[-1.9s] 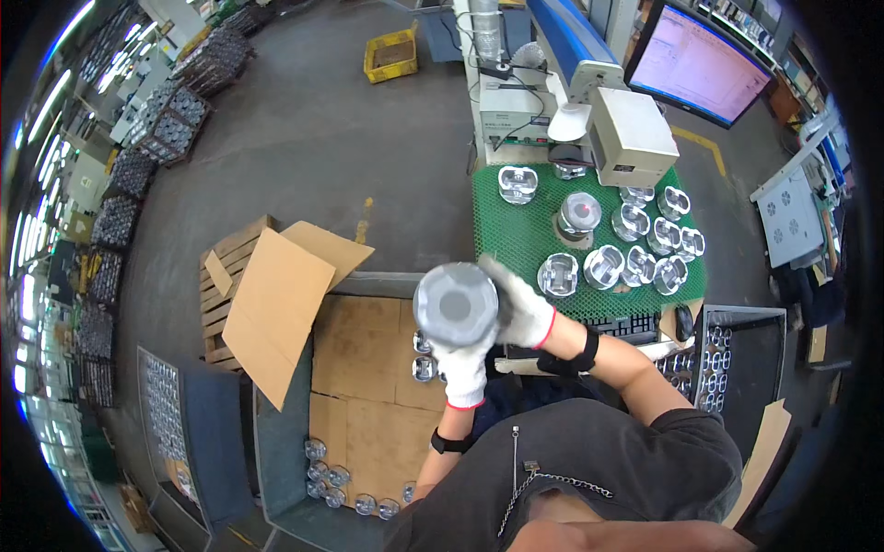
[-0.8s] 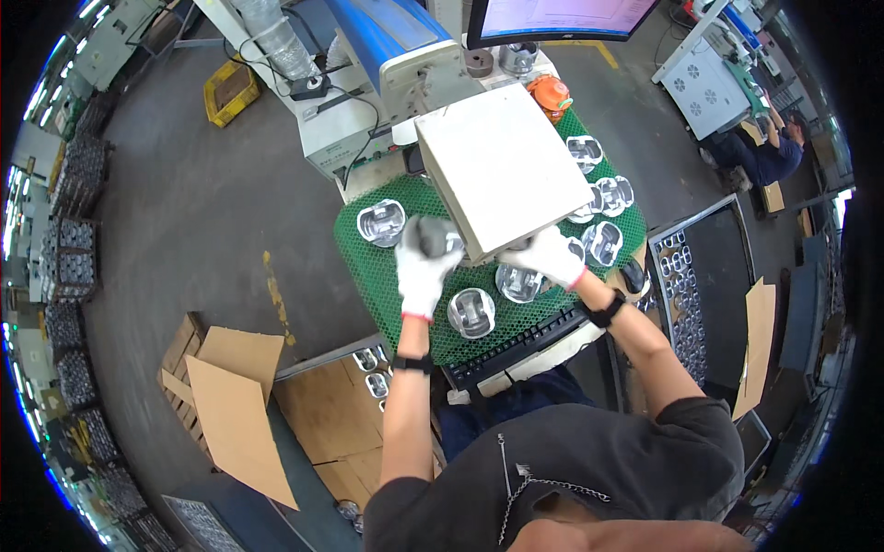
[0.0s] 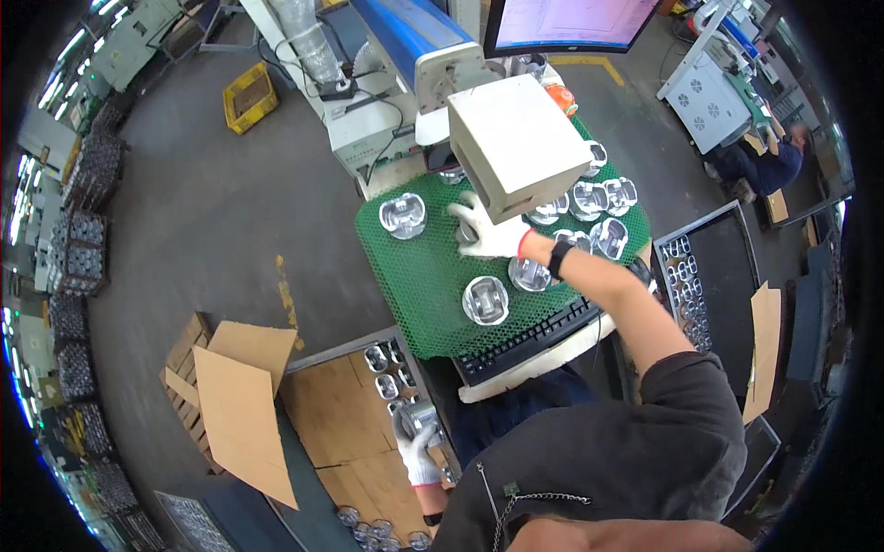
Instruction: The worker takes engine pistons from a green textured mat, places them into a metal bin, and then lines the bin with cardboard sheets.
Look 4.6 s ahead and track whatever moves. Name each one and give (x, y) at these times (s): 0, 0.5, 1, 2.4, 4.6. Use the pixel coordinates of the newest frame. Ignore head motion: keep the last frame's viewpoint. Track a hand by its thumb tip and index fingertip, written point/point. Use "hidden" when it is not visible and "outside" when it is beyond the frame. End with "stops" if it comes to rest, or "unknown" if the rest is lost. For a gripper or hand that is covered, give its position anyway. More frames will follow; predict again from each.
silver engine piston: (470, 225) (485, 223) (485, 223) (485, 223) (426, 432)
silver engine piston: (418, 421) (406, 397) (438, 386) (412, 262) (412, 262)
silver engine piston: (485, 299) (485, 299) (485, 299) (486, 298) (468, 230)
left hand: (432, 428)/(400, 407) (436, 404)/(371, 380) (464, 397)/(397, 367) (453, 375)/(431, 355) (430, 431)/(406, 417)
right hand: (468, 248)/(456, 210) (507, 312)/(506, 281) (487, 396)/(466, 375) (495, 321)/(495, 308) (483, 231)/(462, 207)

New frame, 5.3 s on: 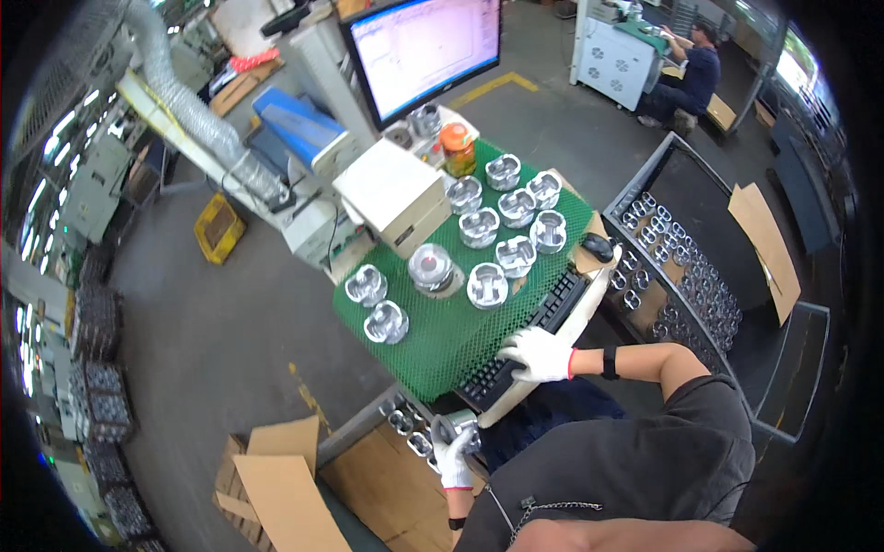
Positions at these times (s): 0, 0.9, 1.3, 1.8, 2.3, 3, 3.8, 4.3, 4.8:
silver engine piston: (457, 432) (437, 367) (416, 351) stops
silver engine piston: (431, 266) (431, 266) (431, 266) (431, 266) (431, 266) (425, 356) (418, 456) (452, 468) (446, 397)
silver engine piston: (488, 284) (488, 284) (488, 284) (488, 291) (435, 402) (525, 324) (424, 281) (421, 271) (429, 267)
left hand: (469, 431)/(440, 416) (430, 428)/(454, 409) (450, 427)/(458, 418) (449, 387)/(455, 378) (406, 427)/(420, 391) (464, 280)/(437, 266) (417, 453)/(402, 445) (451, 467)/(443, 456) (473, 401)/(418, 382)
right hand: (516, 374)/(501, 355) (454, 363)/(450, 354) (442, 353)/(445, 341) (501, 303)/(498, 301) (454, 387)/(435, 384) (525, 319)/(519, 310) (432, 292)/(421, 275) (422, 289)/(419, 266) (515, 350)/(504, 327)

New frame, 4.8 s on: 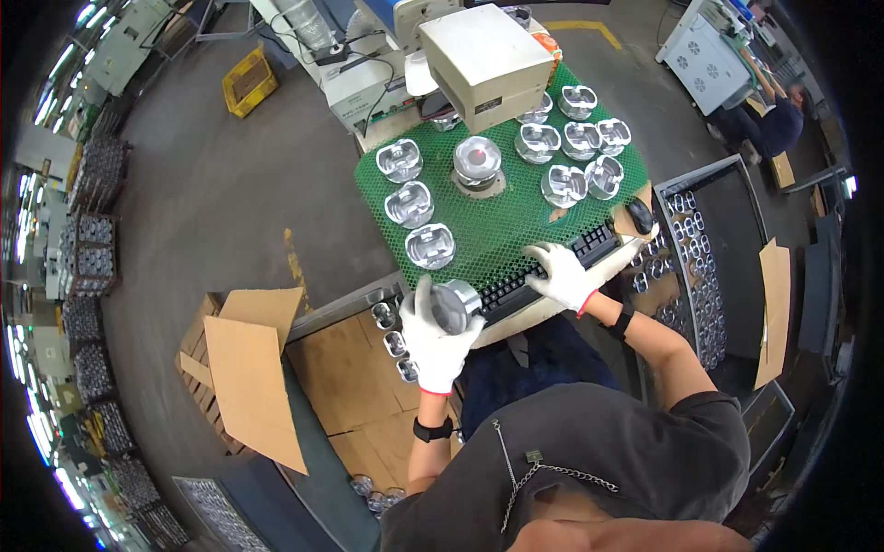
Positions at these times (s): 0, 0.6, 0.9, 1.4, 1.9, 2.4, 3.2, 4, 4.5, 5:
silver engine piston: (453, 305) (495, 317) (479, 239) (479, 232) stops
silver engine piston: (477, 160) (477, 160) (477, 160) (477, 160) (477, 160) (477, 160) (447, 174) (421, 391) (458, 310) (509, 313)
silver engine piston: (564, 185) (564, 185) (564, 185) (558, 187) (483, 305) (503, 291) (514, 181) (461, 168) (474, 163) (474, 163)
left hand: (477, 319)/(426, 279) (459, 308)/(494, 314) (457, 300)/(471, 299) (464, 294)/(471, 295) (447, 308)/(467, 294) (461, 270)/(480, 261) (457, 176)/(429, 161) (416, 387)/(410, 376) (479, 325)/(431, 289) (471, 299)/(517, 304)
right hand: (531, 279)/(528, 251) (515, 305)/(499, 285) (496, 235)/(495, 226) (554, 206)/(557, 191) (504, 304)/(485, 295) (516, 301)/(482, 262) (505, 187)/(505, 147) (455, 182)/(458, 159) (521, 281)/(512, 243) (524, 301)/(515, 286)

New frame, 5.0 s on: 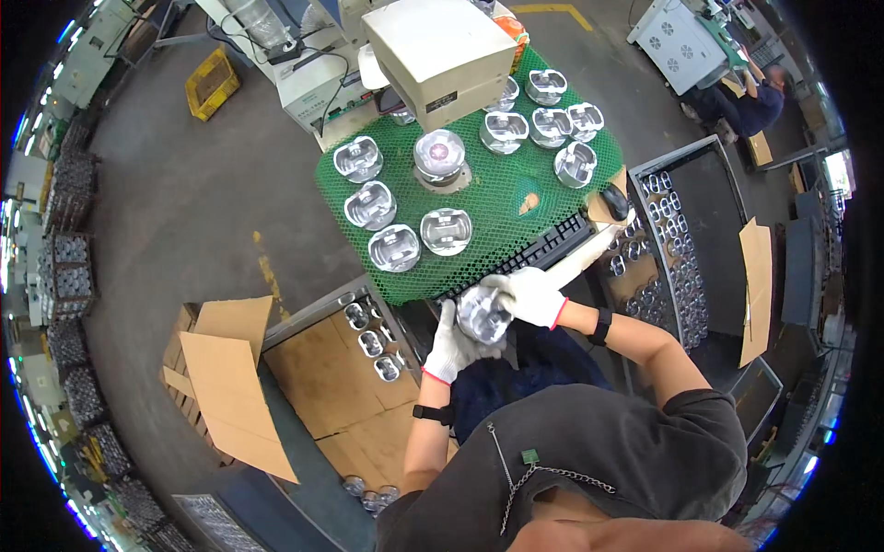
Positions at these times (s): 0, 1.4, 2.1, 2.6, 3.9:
silver engine piston: (394, 248) (397, 249) (404, 267) (660, 333) (623, 339)
silver engine piston: (370, 206) (367, 206) (380, 230) (664, 302) (630, 322)
silver engine piston: (445, 230) (559, 282) (666, 348) (726, 402) (639, 378)
silver engine piston: (483, 313) (540, 330) (640, 371) (712, 407) (636, 362)
left hand: (444, 299)/(492, 301) (395, 244)/(396, 220) (407, 248)/(389, 242) (665, 320)/(667, 303) (627, 335)/(624, 330)
right hand: (499, 298)/(489, 283) (547, 327)/(547, 312) (638, 370)/(641, 358) (710, 409)/(711, 405) (631, 366)/(630, 373)

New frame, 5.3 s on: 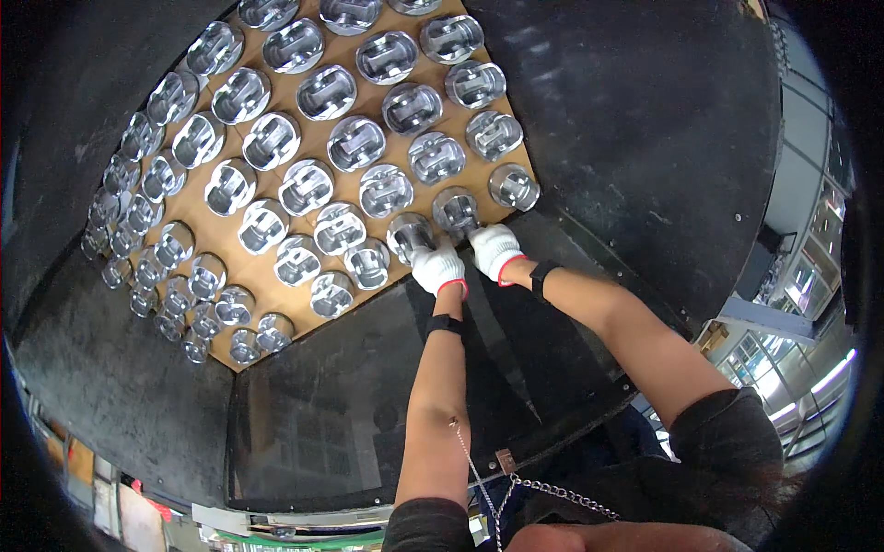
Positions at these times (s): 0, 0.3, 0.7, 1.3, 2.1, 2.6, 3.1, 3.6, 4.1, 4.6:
silver engine piston: (409, 235) (401, 241) (407, 241) (410, 238) (412, 257) stops
silver engine piston: (367, 264) (367, 264) (361, 263) (365, 270) (366, 293) stops
left hand: (440, 230)/(415, 235) (421, 245)/(405, 242) (386, 257)/(367, 252) (412, 280)/(383, 274) (384, 435)/(376, 426) (393, 435)/(384, 428) (394, 435)/(387, 427) (393, 433)/(382, 424) (321, 439)/(310, 390) (235, 498)/(229, 446)
right hand: (476, 247)/(475, 241) (472, 245)/(472, 242) (455, 264)/(444, 248) (443, 295)/(426, 264) unknown

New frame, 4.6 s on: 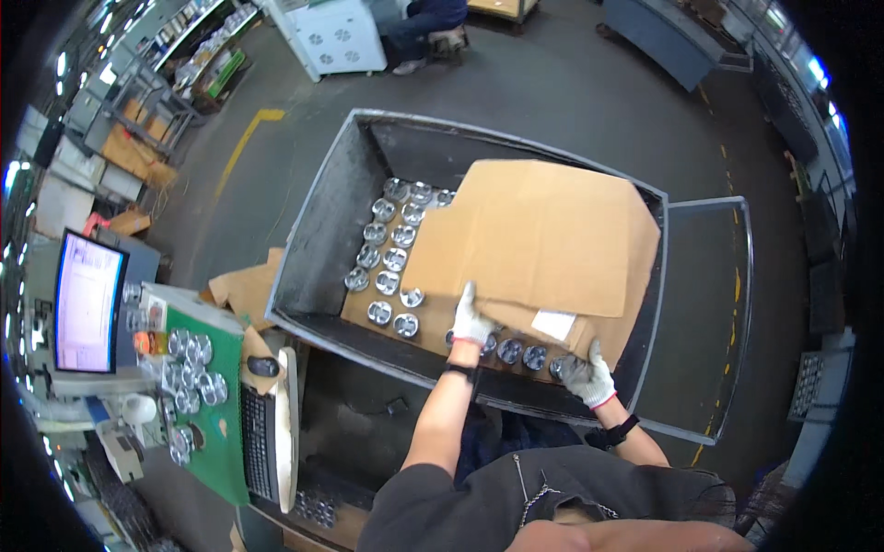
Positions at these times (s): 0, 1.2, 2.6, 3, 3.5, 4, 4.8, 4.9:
flattened brown cardboard sheets: (539, 251) (356, 293) (357, 357) (413, 346) (407, 360) (384, 344) (394, 336) (399, 324)
left hand: (472, 282)/(492, 278) (335, 417)/(326, 388) (336, 465)/(328, 432) (332, 460)/(331, 430) (340, 480)/(326, 442) (324, 477)/(329, 442) (365, 469)/(346, 431) (367, 460)/(347, 436)
right hand: (597, 341)/(583, 336) (578, 331)/(570, 317) (562, 373)/(561, 358) (582, 321)/(570, 315) (605, 340)/(592, 329) (572, 368)/(556, 319) (607, 356)/(582, 347) (600, 357)/(579, 342)

